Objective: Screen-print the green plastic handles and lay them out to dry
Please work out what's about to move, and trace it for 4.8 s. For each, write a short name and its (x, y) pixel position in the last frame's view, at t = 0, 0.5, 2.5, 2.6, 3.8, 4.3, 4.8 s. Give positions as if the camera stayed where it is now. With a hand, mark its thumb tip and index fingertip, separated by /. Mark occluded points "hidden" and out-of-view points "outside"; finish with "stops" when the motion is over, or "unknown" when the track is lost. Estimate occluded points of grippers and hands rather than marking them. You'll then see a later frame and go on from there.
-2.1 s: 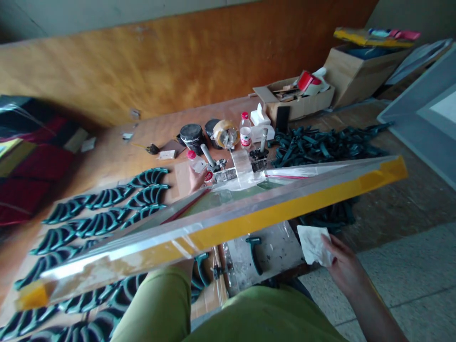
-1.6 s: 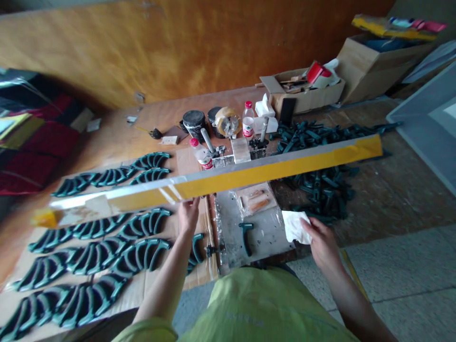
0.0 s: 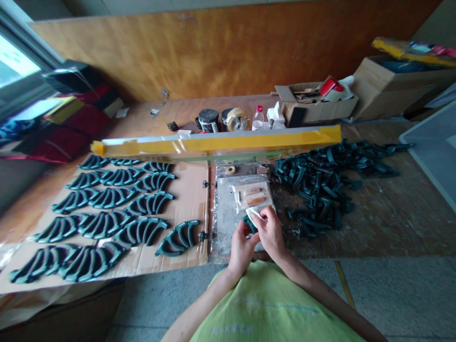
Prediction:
white wiping tissue: (254, 217) (262, 212) (276, 129) stops
green plastic handle: (250, 225) (254, 220) (258, 222) (260, 213) (262, 214) (282, 174) hidden
left hand: (260, 232)/(257, 225) (266, 230)/(260, 225) (260, 214)/(252, 216) (267, 211)/(259, 211) (270, 214)/(262, 213) (292, 174)/(287, 177) unknown
right hand: (253, 214)/(260, 222) (264, 210)/(267, 219) (273, 157)/(272, 157) (277, 186)/(275, 186) (291, 179)/(288, 178) (300, 191)/(294, 187) (304, 170)/(298, 170)

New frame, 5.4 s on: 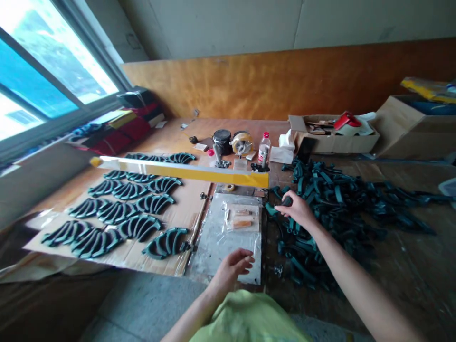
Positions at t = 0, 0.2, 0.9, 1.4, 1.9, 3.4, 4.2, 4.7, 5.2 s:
screen-printing frame with yellow tape: (203, 176) (203, 176) (203, 176) (216, 238) (222, 234) (224, 224) (278, 199) stops
green plastic handle: (281, 198) (241, 215) (234, 214) hidden hidden hidden (198, 237) (166, 251) (140, 262)
small ink squeegee: hidden hidden hidden (245, 188) (241, 202) (254, 171) hidden hidden hidden
left hand: (253, 257)/(253, 256) (226, 261)/(228, 259) (143, 173)/(165, 172) (178, 231)/(186, 221) (188, 234)/(195, 226) (158, 210)/(177, 209) (199, 241)/(210, 248) unknown
right hand: (276, 206)/(280, 200) (241, 215)/(250, 215) (236, 218)/(237, 203) (244, 190)/(243, 178) (243, 200)/(243, 198) (252, 176)/(255, 168) (210, 253)/(208, 247) (281, 226)/(285, 226) (272, 218)/(279, 220)

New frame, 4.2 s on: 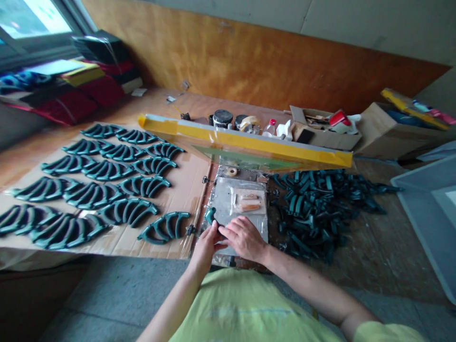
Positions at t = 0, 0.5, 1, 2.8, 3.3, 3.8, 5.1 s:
screen-printing frame with yellow tape: (242, 150) (242, 150) (242, 150) (242, 150) (242, 150) (242, 150) (230, 218)
green plastic handle: (213, 219) (173, 235) (137, 249) hidden hidden hidden hidden
bunch of green plastic handles: (165, 228) (165, 228) (165, 228) (196, 141) stops
green plastic handle: hidden hidden (280, 200) hidden hidden (237, 198) hidden
right hand: (226, 234)/(223, 229) (280, 210)/(282, 209) (278, 203)/(283, 204) unknown

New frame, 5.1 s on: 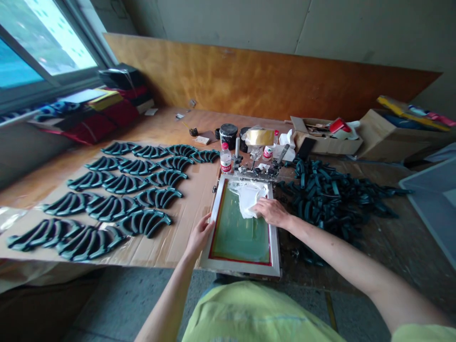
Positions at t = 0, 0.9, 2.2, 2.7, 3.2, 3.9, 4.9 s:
screen-printing frame with yellow tape: (242, 225) (247, 212) (255, 161) (255, 161) (247, 213) (242, 225) (254, 185)
green plastic handle: hidden hidden (310, 202) (257, 208) hidden hidden (256, 208)
small ink squeegee: (255, 208) (274, 166) hidden hidden hidden (256, 207) hidden
left hand: (214, 221)/(213, 215) (200, 195)/(210, 196) (203, 209)/(202, 219) (190, 160)/(199, 167) (199, 196)/(207, 199) (213, 225)/(211, 218) (196, 170)/(208, 175)
right hand: (262, 208)/(256, 212) (271, 173)/(270, 164) (304, 205)/(305, 197) (263, 210)/(254, 208) (281, 197)/(274, 186) (263, 206)/(257, 210) (277, 181)/(278, 177)

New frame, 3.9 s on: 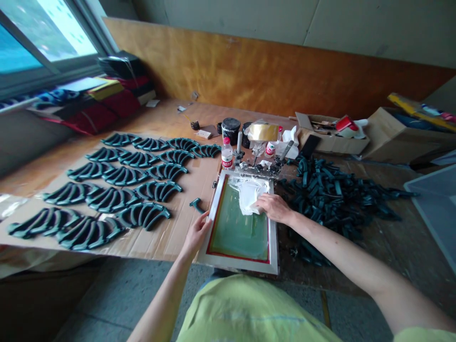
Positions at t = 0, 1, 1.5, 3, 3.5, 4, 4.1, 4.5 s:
screen-printing frame with yellow tape: (241, 221) (255, 181) (247, 155) (247, 211) (239, 221) (240, 222) (241, 222) (244, 218)
green plastic handle: hidden (256, 205) (231, 216) hidden (192, 211) stops
small ink squeegee: (256, 204) hidden hidden hidden (255, 189) (252, 199) (254, 206) (265, 165)
left hand: (212, 220)/(210, 213) (195, 164)/(208, 170) (233, 218)/(237, 226) (198, 188)/(209, 192) (212, 217)/(210, 210) (213, 217)/(212, 211) (213, 216)/(211, 210) (201, 197)/(210, 196)
right hand: (263, 203)/(257, 207) (279, 178)/(280, 175) (241, 226)/(241, 221) unknown

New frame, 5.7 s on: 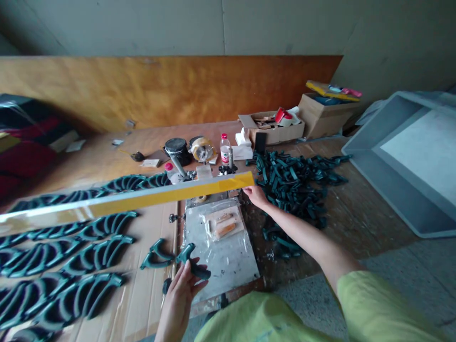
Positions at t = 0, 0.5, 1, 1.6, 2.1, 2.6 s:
white wiping tissue: (242, 152) (242, 152) (245, 173) (233, 224) (215, 238) (219, 231)
green plastic handle: (192, 261) (203, 260) (214, 259) (221, 252) (211, 259) (215, 256)
right hand: (244, 192)/(241, 192) (230, 175)/(230, 177) (249, 166)/(246, 168) (230, 230)/(234, 233) (206, 248)/(212, 246) (209, 241)/(218, 245)

